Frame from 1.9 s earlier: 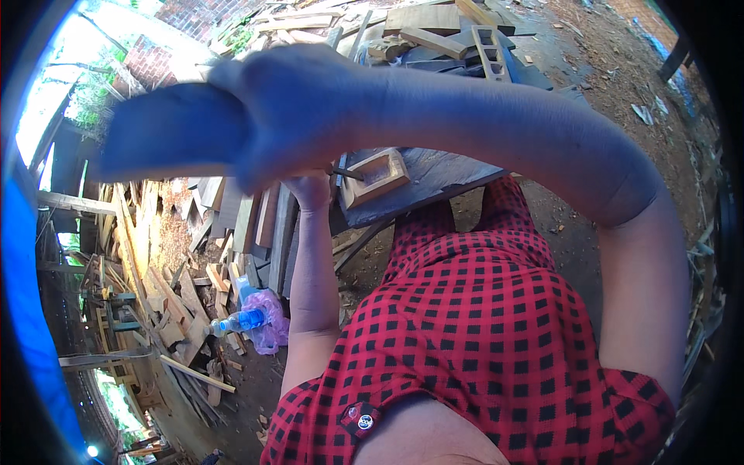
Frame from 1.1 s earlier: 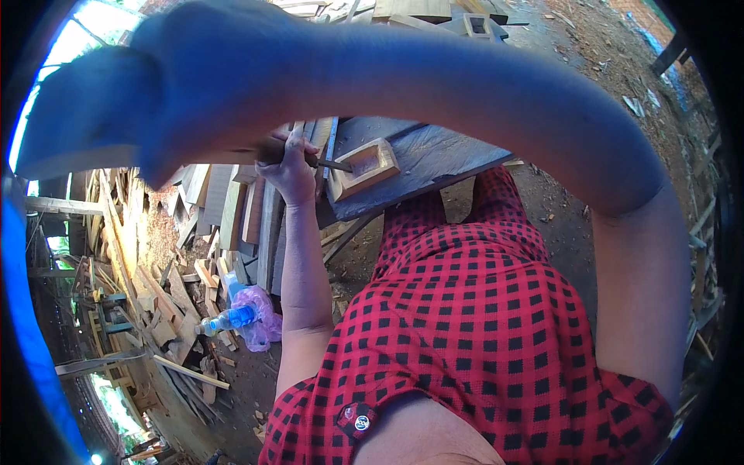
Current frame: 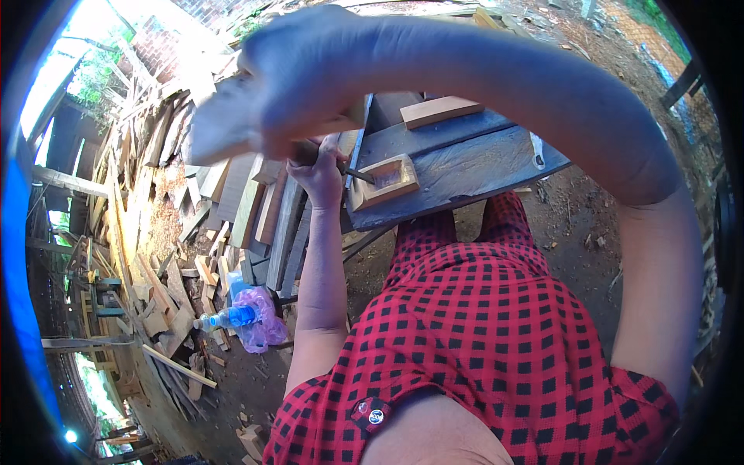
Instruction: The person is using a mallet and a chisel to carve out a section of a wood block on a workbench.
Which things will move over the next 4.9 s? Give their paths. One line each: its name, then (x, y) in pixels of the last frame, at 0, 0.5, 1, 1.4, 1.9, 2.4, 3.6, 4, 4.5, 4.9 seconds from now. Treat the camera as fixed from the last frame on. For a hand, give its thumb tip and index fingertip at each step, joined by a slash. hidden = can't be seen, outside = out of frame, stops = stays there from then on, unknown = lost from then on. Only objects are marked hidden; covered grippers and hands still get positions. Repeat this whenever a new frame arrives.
rectangular wooden block mallet: (262, 119) (204, 114) (157, 115) (183, 124) (190, 115) (276, 143) (290, 93) (399, 128) (416, 146) (416, 147)
chisel with dark round handle: (328, 160) (323, 158) (323, 159) (324, 160) (326, 161) (345, 169) (331, 147) (334, 147) (329, 150) (328, 150)
left hand: (330, 138)/(322, 141) (329, 140)/(324, 144) (329, 139)/(325, 148) (332, 138)/(322, 142) (332, 138)/(322, 141) (331, 135)/(324, 137) (346, 134)/(333, 126) (347, 128)/(330, 129) (348, 135)/(338, 142) (345, 134)/(334, 140)
right hand: (297, 145)/(294, 108) (237, 152)/(248, 119) (219, 159)/(228, 123) (240, 150)/(238, 120) (266, 162)/(251, 114) (305, 157)/(287, 128) (339, 133)/(313, 67) (416, 153)/(408, 118) (428, 170)/(429, 131) (427, 171)/(429, 131)

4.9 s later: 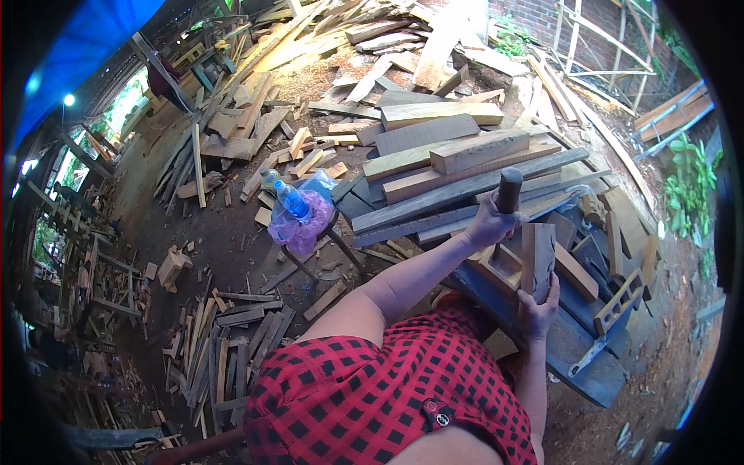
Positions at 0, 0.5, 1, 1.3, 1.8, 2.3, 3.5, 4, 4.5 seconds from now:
rectangular wooden block mallet: (536, 272) (538, 269) (605, 186) (521, 186) (526, 175) (533, 154) (565, 232) (549, 269) (550, 269)
left hand: (524, 218)/(515, 211) (526, 217)/(516, 214) (532, 221)/(523, 211) (533, 222)/(529, 209) (528, 222)/(520, 217) (525, 223)/(513, 222) (532, 226)/(531, 201) stops
right hand: (524, 293)/(552, 274) (525, 294)/(552, 274) (606, 237)/(629, 192) (551, 222)/(555, 161) (544, 211)/(556, 154) (543, 190)/(553, 146) (561, 260)/(571, 236) (541, 297)/(567, 270) (538, 297)/(567, 271)

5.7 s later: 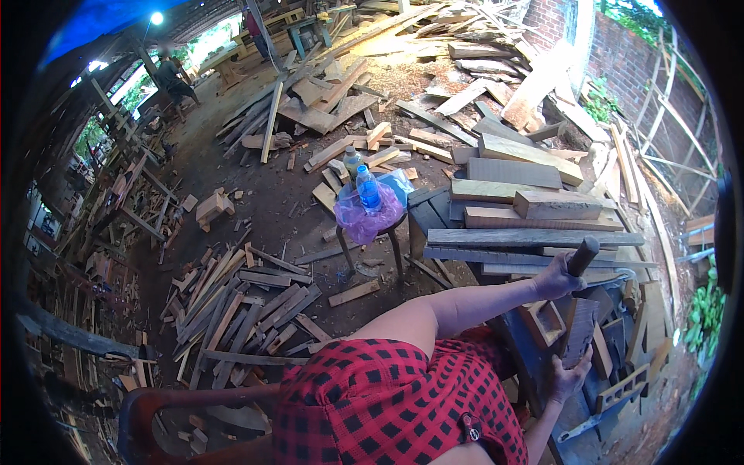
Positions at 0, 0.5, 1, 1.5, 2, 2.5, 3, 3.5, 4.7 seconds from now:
rectangular wooden block mallet: (577, 337) (577, 338) (579, 337) (664, 274) (635, 257) (647, 261) (641, 265) (600, 239) (670, 227)
right hand: (558, 359)/(592, 344) (558, 360)/(592, 345) (559, 361)/(591, 344) (645, 306)/(677, 278) (613, 254)/(637, 214) (636, 239)/(653, 206) (614, 258)/(641, 219) (592, 289)/(612, 263) (664, 290)/(688, 243)

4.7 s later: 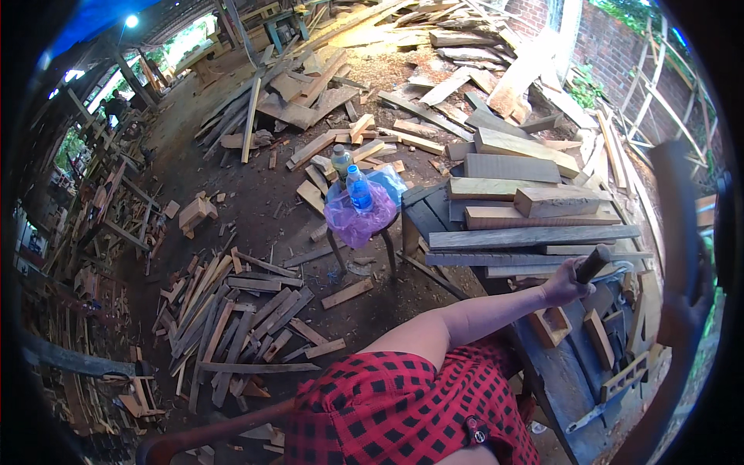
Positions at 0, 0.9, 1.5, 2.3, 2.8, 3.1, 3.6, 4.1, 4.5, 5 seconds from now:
rectangular wooden block mallet: (677, 232) (577, 325) (577, 325) (570, 324) (570, 322) (571, 323) (624, 316) (659, 260) (633, 251) (654, 206)
chisel with dark round handle: (579, 277) (578, 274) (575, 272) (542, 261) (582, 286) (581, 291) (577, 278) (573, 283) (563, 281) (565, 278)
left hand: (590, 291)/(596, 271) (590, 287)/(590, 272) (588, 284)/(586, 270) (556, 241)/(548, 242) (596, 295)/(590, 293) (593, 300)/(587, 298) (590, 288)/(584, 286) (584, 292)/(580, 288) (575, 281)/(572, 279) (579, 282)/(575, 280)
right hand: (670, 294)/(692, 248) (561, 345)/(584, 333) (560, 345)/(580, 334) (552, 343)/(580, 338) (550, 343)/(579, 337) (549, 343)/(578, 337) (612, 341)/(629, 323) (637, 322)/(661, 273) (620, 307)/(638, 265) (624, 276)/(632, 242)

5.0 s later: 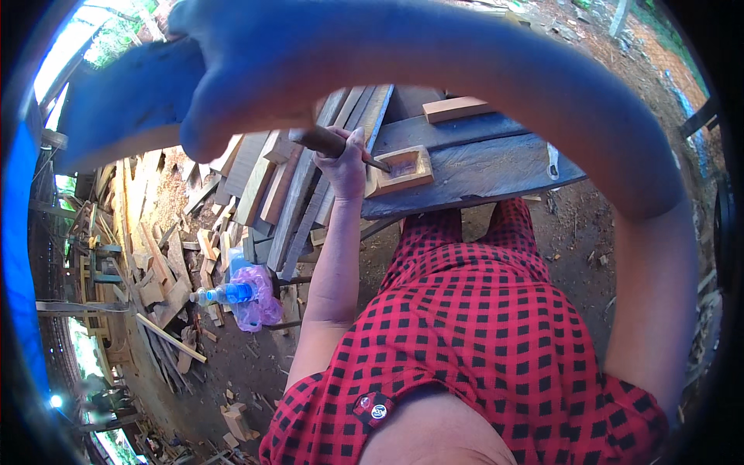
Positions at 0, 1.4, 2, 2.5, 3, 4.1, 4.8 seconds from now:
rectangular wooden block mallet: (169, 102) (423, 158) (431, 152) (430, 151) (429, 160) (429, 90) (408, 56)
chisel with dark round handle: (344, 150) (335, 157) (351, 147) (340, 148) (339, 124) (372, 129) (379, 127)
left hand: (358, 131)/(352, 137) (346, 135)/(333, 144) (360, 129)/(353, 137) (352, 130)/(344, 141) (364, 101)/(352, 109) (395, 120)/(386, 123) (404, 124)/(396, 116)
right hand: (245, 149)/(238, 110) (436, 191)/(448, 150) (442, 185)/(445, 141) (445, 183)/(445, 145) (437, 195)/(447, 150) (449, 132)/(447, 84) (451, 100)/(428, 30)

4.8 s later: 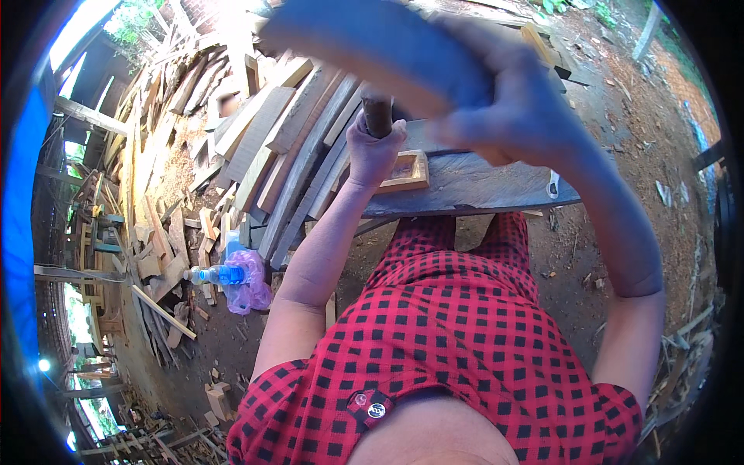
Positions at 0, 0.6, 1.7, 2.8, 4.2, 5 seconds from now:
rectangular wooden block mallet: (395, 64) (374, 73) (246, 82) (236, 105) (287, 123) (418, 147)
chisel with dark round handle: (378, 128) (364, 129) (348, 150) (342, 151) (344, 159) (339, 128)
left hand: (403, 127)/(396, 119) (388, 120)/(381, 122) (363, 129)/(352, 133) (358, 135)/(346, 140) (358, 131)/(348, 125) (359, 116)/(342, 108)
right hand: (432, 112)/(423, 36) (408, 122)/(404, 59) (323, 152)/(316, 100) (278, 138)/(288, 103) (339, 150)/(309, 88) (426, 173)/(432, 141)

